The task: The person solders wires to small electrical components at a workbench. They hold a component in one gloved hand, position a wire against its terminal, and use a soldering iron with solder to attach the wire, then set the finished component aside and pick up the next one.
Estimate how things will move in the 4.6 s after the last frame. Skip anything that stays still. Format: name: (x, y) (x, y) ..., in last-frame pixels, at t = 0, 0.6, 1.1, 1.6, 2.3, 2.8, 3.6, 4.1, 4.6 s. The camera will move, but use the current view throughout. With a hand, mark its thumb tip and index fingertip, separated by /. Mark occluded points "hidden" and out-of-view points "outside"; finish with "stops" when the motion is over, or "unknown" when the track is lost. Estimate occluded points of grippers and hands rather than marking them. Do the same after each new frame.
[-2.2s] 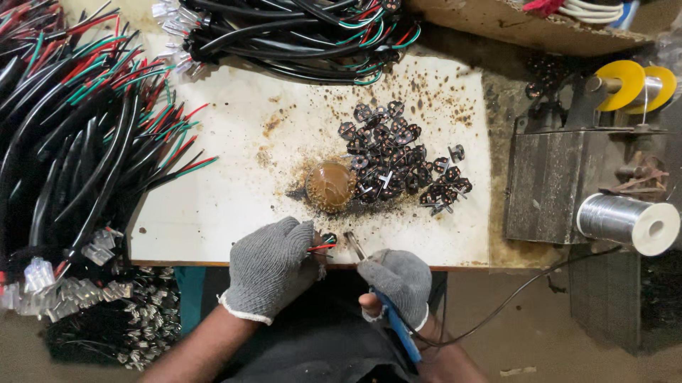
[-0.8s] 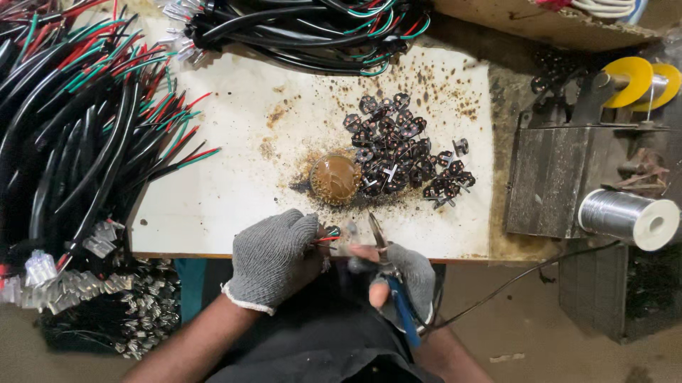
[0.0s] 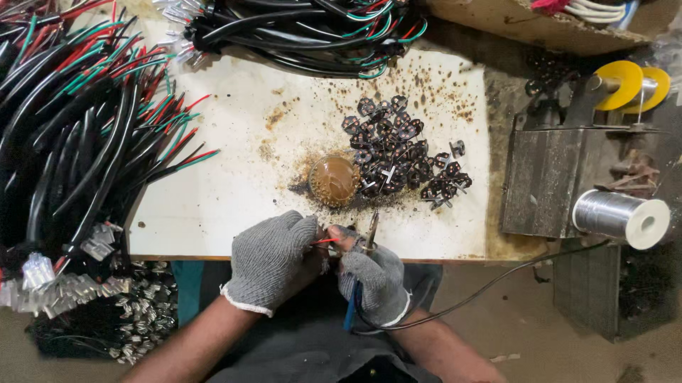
blue-handled soldering iron: (358, 279) (357, 281) (361, 274) (403, 270) (396, 273) (390, 278) (405, 259) (407, 266) (388, 275)
black cable with red and green wires: (315, 243) (318, 244) (317, 246) (318, 256) (323, 265) (324, 273) (273, 188) (259, 204) (300, 268)
small round black terminal component: (329, 233) (328, 234) (329, 233) (329, 231) (332, 235) (316, 228) (278, 137) (249, 141) (351, 259)
left hand: (324, 246)/(310, 241) (321, 246)/(311, 240) (314, 259)/(323, 243) (319, 261)/(321, 258) (327, 273)/(323, 266) (322, 287)/(321, 274) (297, 193)/(285, 185) (286, 215)/(272, 204) (320, 292)/(309, 282)
right hand: (340, 259)/(337, 246) (341, 258)/(331, 231) (347, 257)/(341, 245) (351, 271)/(362, 252) (339, 261)/(345, 261) (336, 269)/(345, 268) (362, 242)/(380, 237) (366, 241)/(371, 226) (367, 262)/(350, 242)

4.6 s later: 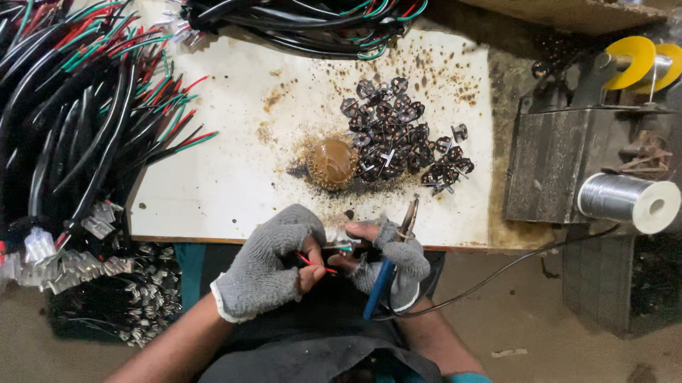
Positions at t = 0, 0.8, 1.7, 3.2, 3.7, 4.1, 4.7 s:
blue-handled soldering iron: (390, 264) (366, 252) (380, 269) (379, 286) (369, 294) (375, 287) (397, 246)
black cable with red and green wires: (300, 255) (313, 232) (317, 223) (318, 227) (318, 227) (320, 225) (322, 223)
small round black terminal component: (353, 247) (326, 223) (327, 219) (329, 222) (331, 224) (330, 223) (332, 218)
left hand: (320, 279)/(309, 269) (314, 244)/(310, 233) (321, 225)/(310, 224) (325, 233)/(314, 229) (329, 232)/(318, 229) (327, 230)/(316, 227) (326, 225)/(315, 224)
right hand: (368, 251)/(352, 231) (339, 233)/(343, 217) (350, 275)/(360, 233) (358, 273)/(356, 256) (354, 287)/(345, 271) (354, 278)/(354, 257) (371, 229)/(363, 228)

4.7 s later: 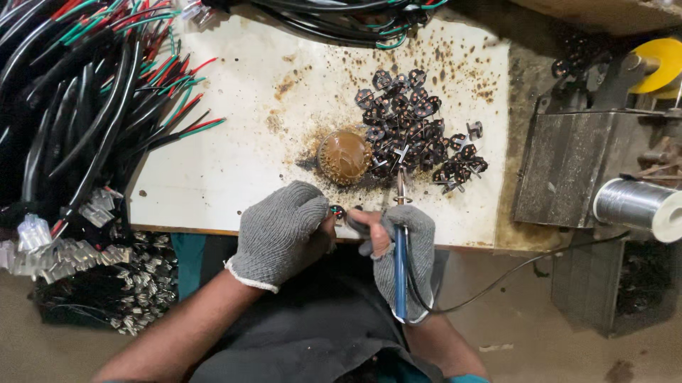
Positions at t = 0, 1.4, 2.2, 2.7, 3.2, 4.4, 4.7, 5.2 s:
blue-handled soldering iron: (401, 243) (369, 257) (457, 222) (417, 234) (377, 233) (352, 244) (360, 247) (384, 228)
black cable with red and green wires: (326, 216) (324, 210) (324, 212) (326, 212) (326, 210) (311, 201) (307, 193) (304, 192)
small round black terminal component: (337, 212) (333, 209) (335, 210) (335, 211) (335, 209) (322, 199) (317, 191) (317, 190)
small round black terminal component: hidden hidden (443, 180) (380, 201) (352, 210) (346, 209) (348, 206) (342, 204)
left hand: (330, 218)/(320, 217) (326, 216)/(320, 215) (327, 216)/(319, 215) (328, 216)/(319, 215) (327, 214)/(320, 212) (317, 202)/(308, 200) (314, 197)/(304, 194) (311, 200)/(302, 196)
right hand: (375, 224)/(366, 222) (356, 235)/(341, 214) (436, 184)/(444, 180) (380, 214)/(396, 206) (355, 215)/(360, 204) (344, 234)/(327, 221) (355, 249)/(341, 240) (369, 213)/(365, 189)

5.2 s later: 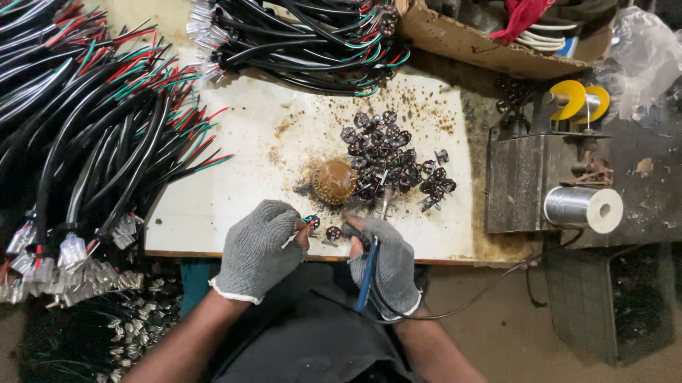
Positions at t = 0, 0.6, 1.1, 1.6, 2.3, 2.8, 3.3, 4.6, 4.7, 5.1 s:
blue-handled soldering iron: (373, 253) (352, 245) (388, 260) (398, 254) (352, 260) (360, 258) (382, 256) (405, 284) (402, 281) (398, 267)
black cable with red and green wires: (299, 223) (303, 227) (319, 234) (280, 228) (99, 180) hidden hidden (130, 153) stops
small round black terminal component: (311, 221) (313, 226) (339, 240) (329, 196) hidden hidden hidden (151, 77) stops
black cable with red and green wires: hidden hidden hidden hidden hidden (130, 178) (263, 236) (332, 271) (330, 268) (315, 277)
left hand: (306, 231)/(297, 226) (306, 235)/(299, 229) (327, 253)/(321, 244) (268, 240)/(268, 227) (138, 166)/(107, 163) (127, 187)/(106, 172) (245, 262)/(252, 260) (321, 291)/(327, 275) (320, 290)/(326, 272) (331, 283)/(330, 258)
right hand: (359, 241)/(354, 218) (337, 232)/(331, 220) (340, 259)/(354, 229) (341, 251)/(367, 226) (341, 248)/(338, 245) (330, 247)/(344, 245) (335, 263)/(368, 237) (346, 275)/(361, 271) (348, 277)/(381, 268) (349, 276)/(371, 258)

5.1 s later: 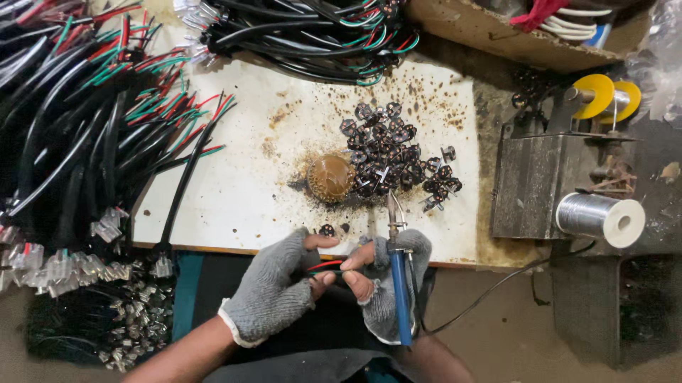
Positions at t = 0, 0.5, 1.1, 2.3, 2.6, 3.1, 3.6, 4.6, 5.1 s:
blue-handled soldering iron: (397, 266) (396, 262) (375, 259) (371, 287) (365, 303) (361, 309) (367, 300) (366, 308) (385, 267)
black cable with red and green wires: (311, 271) (317, 265) (292, 215) (307, 245) (311, 243) (316, 246) (318, 244) (319, 246) (317, 239)
left hand: (327, 278)/(328, 253) (329, 272)/(320, 266) (308, 219)/(301, 213) (308, 258)/(302, 243) (310, 258)/(307, 243) (314, 261)/(306, 247) (316, 253)/(309, 246) (319, 258)/(308, 248) (319, 245)/(310, 238)
right hand: (346, 272)/(370, 255) (345, 264)/(363, 254) (344, 239)/(351, 235) (349, 294)/(356, 255) (345, 286)/(344, 275) (337, 292)/(334, 285) (350, 286)/(346, 273) (345, 279)/(349, 281) (359, 249)/(357, 247)

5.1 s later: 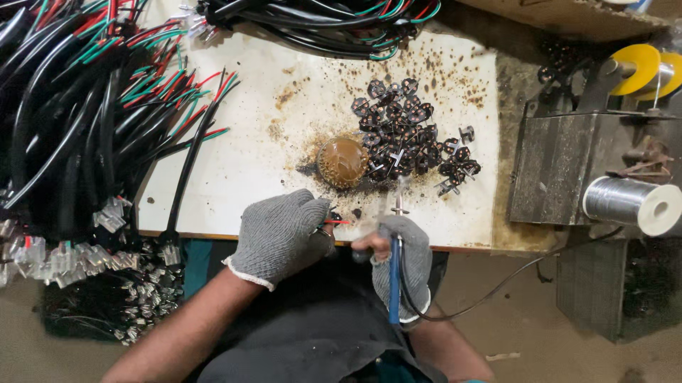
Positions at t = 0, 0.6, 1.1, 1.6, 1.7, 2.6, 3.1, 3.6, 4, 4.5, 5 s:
blue-handled soldering iron: (395, 251) (369, 257) (360, 260) (359, 260) (361, 258) (397, 246) (359, 268) (397, 258) (392, 259) (397, 265) (402, 252)
small round black terminal component: (334, 218) (334, 216) (332, 216) (333, 214) (333, 214) (336, 212) (304, 203) (341, 221) (343, 218) (334, 208) (329, 204)
black cable with red and green wires: (325, 222) (327, 223) (326, 223) (328, 221) (328, 220) (325, 223) (289, 228) (325, 249) (327, 248) stops
left hand: (327, 228)/(318, 222) (328, 233)/(322, 221) (327, 235)/(321, 223) (331, 236)/(319, 220) (333, 235)/(319, 220) (322, 239)/(318, 222) (292, 235)/(291, 236) (328, 252)/(326, 253) (327, 250)/(320, 253) (324, 255)/(323, 252) (337, 260)/(330, 253)
right hand: (369, 233)/(366, 230) (353, 236)/(344, 207) (349, 240)/(344, 228) (349, 235)/(343, 224) (349, 232)/(344, 220) (371, 230)/(373, 220) (336, 250)/(332, 234) (339, 249)/(348, 248) (336, 255)/(346, 245) (346, 248)/(353, 249) (352, 251)/(365, 244)

